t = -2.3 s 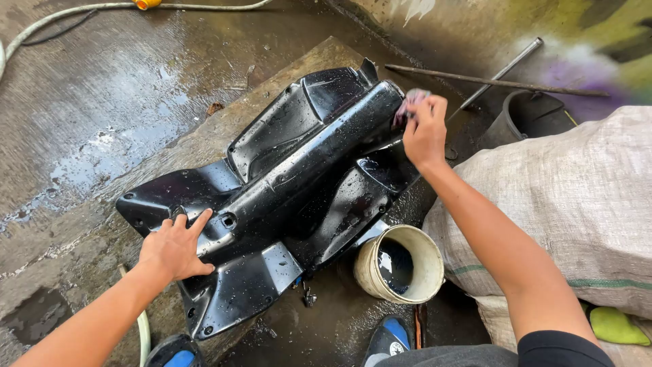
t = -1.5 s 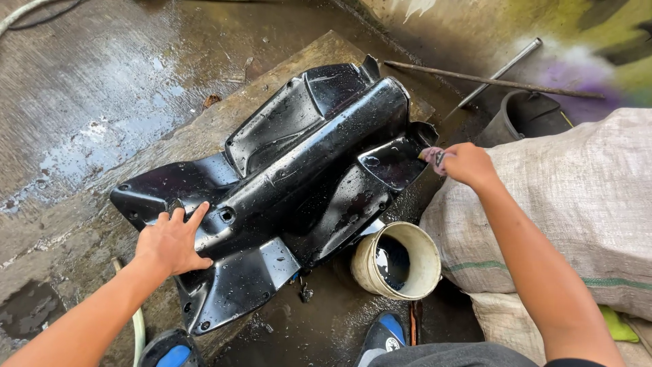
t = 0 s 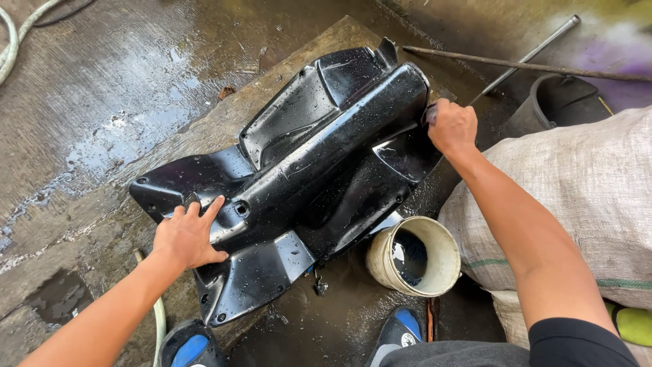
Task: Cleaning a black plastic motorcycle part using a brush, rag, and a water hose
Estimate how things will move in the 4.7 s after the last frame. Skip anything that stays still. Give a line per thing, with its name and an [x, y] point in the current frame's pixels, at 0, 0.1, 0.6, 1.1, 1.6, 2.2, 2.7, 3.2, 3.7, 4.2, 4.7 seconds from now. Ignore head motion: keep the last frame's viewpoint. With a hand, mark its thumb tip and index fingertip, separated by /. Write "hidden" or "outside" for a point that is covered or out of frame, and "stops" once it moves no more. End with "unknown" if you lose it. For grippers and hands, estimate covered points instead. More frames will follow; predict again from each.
black plastic motorcycle panel: [290, 183] [288, 183] [291, 183] [288, 181] [295, 189] [301, 195] [290, 195] [234, 177] [225, 175] [244, 180] [187, 107]
pinkish-purple rag: [431, 114] [443, 103] [414, 138] [418, 176] [438, 123] [422, 137] [416, 148] [394, 158] [380, 166] [381, 178] [351, 216]
left hand: [225, 255]/[217, 198] [223, 255]/[215, 197] [222, 256]/[218, 195] [223, 256]/[216, 195] [229, 256]/[221, 198] [242, 243]/[236, 186] [236, 242]/[233, 188] [128, 198]/[146, 139] [239, 189]/[232, 200] [125, 143]/[74, 126] outside
right hand: [433, 118]/[442, 111] [442, 108]/[450, 102] [429, 143]/[417, 132] [412, 180]/[412, 175] [441, 112]/[445, 99] [422, 124]/[427, 124] [415, 135]/[419, 135] [391, 147]/[385, 151] [373, 154]/[376, 167] [376, 162]/[376, 176] [348, 199]/[343, 208]

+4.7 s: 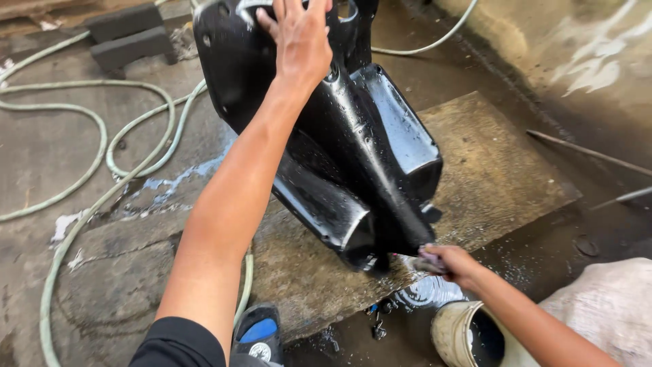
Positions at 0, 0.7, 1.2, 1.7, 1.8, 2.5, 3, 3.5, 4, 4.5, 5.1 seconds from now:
black plastic motorcycle panel: [331, 133] [398, 116] [396, 105] [373, 127] [378, 130] [364, 143] [367, 147] [369, 148] [367, 151] stops
pinkish-purple rag: [428, 263] [505, 156] [485, 69] [486, 97] [479, 138] [337, 217] [334, 216] [329, 221] [335, 214] stops
left hand: [318, 29]/[326, 4] [496, 23]/[499, 20] [387, 94]/[347, 58] [332, 175]/[304, 153] [332, 178]/[304, 155] [327, 171]/[297, 148] [327, 172]/[297, 151] [328, 171]/[297, 149] stops
right hand: [430, 246]/[422, 254] [495, 150]/[519, 122] [509, 44]/[510, 52] [496, 73]/[476, 93] [482, 119]/[487, 114] [341, 221]/[342, 215] [338, 218]/[337, 212] [332, 222]/[327, 221] [336, 220]/[334, 218] [342, 222]/[342, 216] [337, 227]/[329, 213]

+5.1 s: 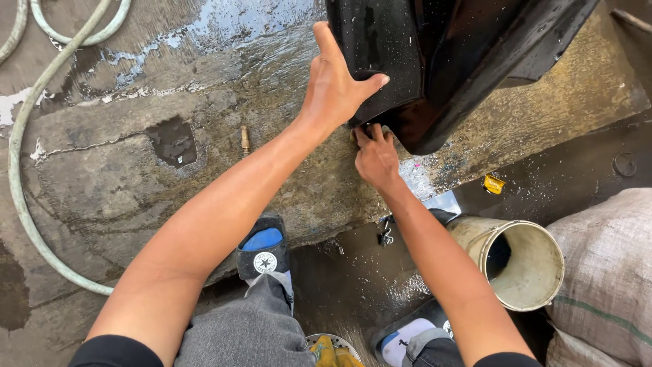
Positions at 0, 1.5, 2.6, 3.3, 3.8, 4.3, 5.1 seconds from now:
black plastic motorcycle panel: [453, 56] [461, 57] [404, 53] [417, 64] [386, 60] [377, 55] [403, 32]
pinkish-purple rag: [367, 133] [353, 138] [437, 147] [427, 140] [545, 251] [461, 258] [495, 272]
left hand: [381, 76]/[343, 30] [390, 83]/[356, 37] [342, 30]/outside [360, 44]/[313, 7] [333, 37]/outside [309, 22]/[285, 16] [343, 44]/[294, 3]
right hand: [364, 147]/[356, 129] [347, 146]/[352, 131] [428, 160]/[442, 149] [420, 152]/[425, 155] [543, 262]/[531, 249] [454, 268]/[462, 253] [509, 268]/[505, 271]

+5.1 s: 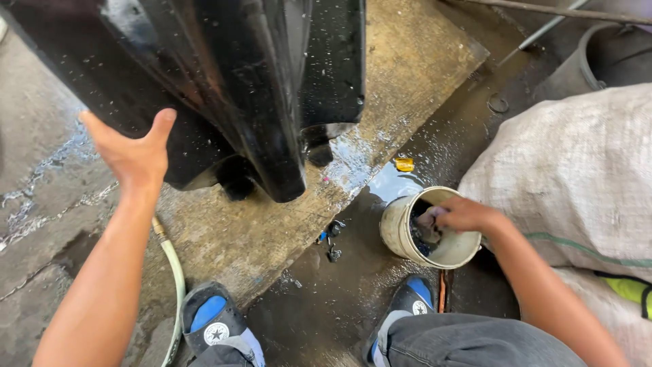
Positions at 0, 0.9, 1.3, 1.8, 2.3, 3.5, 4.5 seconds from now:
black plastic motorcycle panel: [219, 76] [238, 30] [242, 4] [234, 54] [227, 59] [228, 85] [251, 13]
pinkish-purple rag: [429, 224] [318, 148] [321, 148] [327, 146] [325, 152] [419, 229] [451, 322]
left hand: [170, 107]/[104, 95] [185, 102]/[129, 100] [183, 92]/[132, 96] [176, 96]/[123, 98] [172, 97]/[119, 106] [148, 98]/[129, 100] [175, 129]/[128, 112]
right hand: [435, 216]/[437, 219] [314, 160]/[322, 140] [328, 157]/[321, 147] [335, 157]/[329, 147] [332, 164]/[324, 152] [429, 233]/[417, 231] outside

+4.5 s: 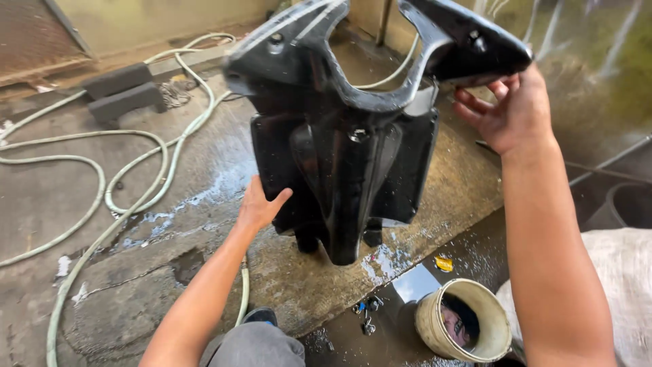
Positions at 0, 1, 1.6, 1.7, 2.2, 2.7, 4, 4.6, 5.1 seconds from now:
black plastic motorcycle panel: [351, 133] [442, 155] [388, 230] [384, 223] [374, 229] [394, 221] [377, 230] [402, 244] [402, 244]
pale green water hose: [246, 288] [246, 288] [246, 288] [246, 288] [246, 288] [250, 315] [267, 242] [285, 211] [423, 156]
left hand: [284, 189]/[259, 177] [307, 133]/[314, 131] [309, 227]/[306, 210] [305, 227]/[301, 211] [300, 277]/[288, 268] [265, 300]/[247, 306] [275, 215]/[271, 224] [296, 177]/[296, 186] [428, 113]/[437, 125]
right hand: [534, 54]/[489, 59] [552, 155]/[526, 131] [453, 290]/[454, 284] [442, 292]/[447, 291] [456, 283]/[455, 280] [480, 282]/[478, 287] [452, 278]/[454, 276] [453, 274]/[463, 269] [504, 154]/[483, 154]

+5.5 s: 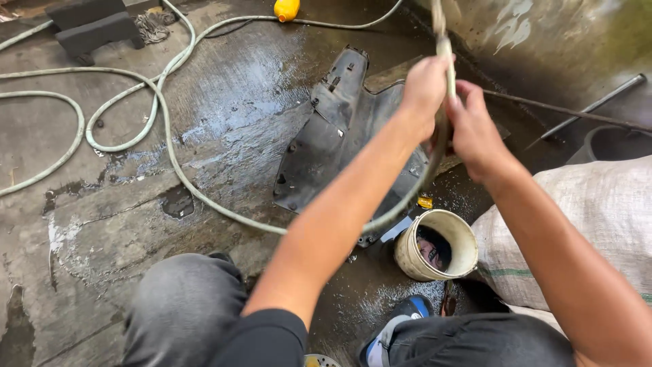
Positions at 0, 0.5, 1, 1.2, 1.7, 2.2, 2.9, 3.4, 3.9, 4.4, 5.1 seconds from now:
black plastic motorcycle panel: [341, 148] [341, 148] [341, 148] [341, 148] [341, 148] [341, 148] [360, 157] [360, 153] [370, 151] [363, 151] [361, 153]
pale green water hose: [448, 87] [429, 232] [414, 230] [411, 231] [411, 229] [403, 200] [363, 189] [351, 198] [355, 218] [370, 204] [410, 236]
left hand: [440, 52]/[455, 68] [397, 200]/[401, 197] [382, 201]/[385, 201] [379, 201]/[383, 200] [379, 199]/[382, 201] [374, 167]/[375, 170] [287, 175]/[289, 173] [294, 172]/[295, 166] [279, 196]/[295, 193] [280, 186]/[286, 188] [327, 167]/[332, 169]
right hand: [451, 95]/[444, 90] [420, 222]/[416, 224] [405, 222]/[403, 224] [403, 223]/[401, 227] [401, 221]/[401, 225] [396, 198]/[391, 191] [361, 193]/[358, 181] [350, 202]/[345, 192] [351, 220]/[346, 217] [369, 207]/[363, 208] [401, 232]/[397, 233]

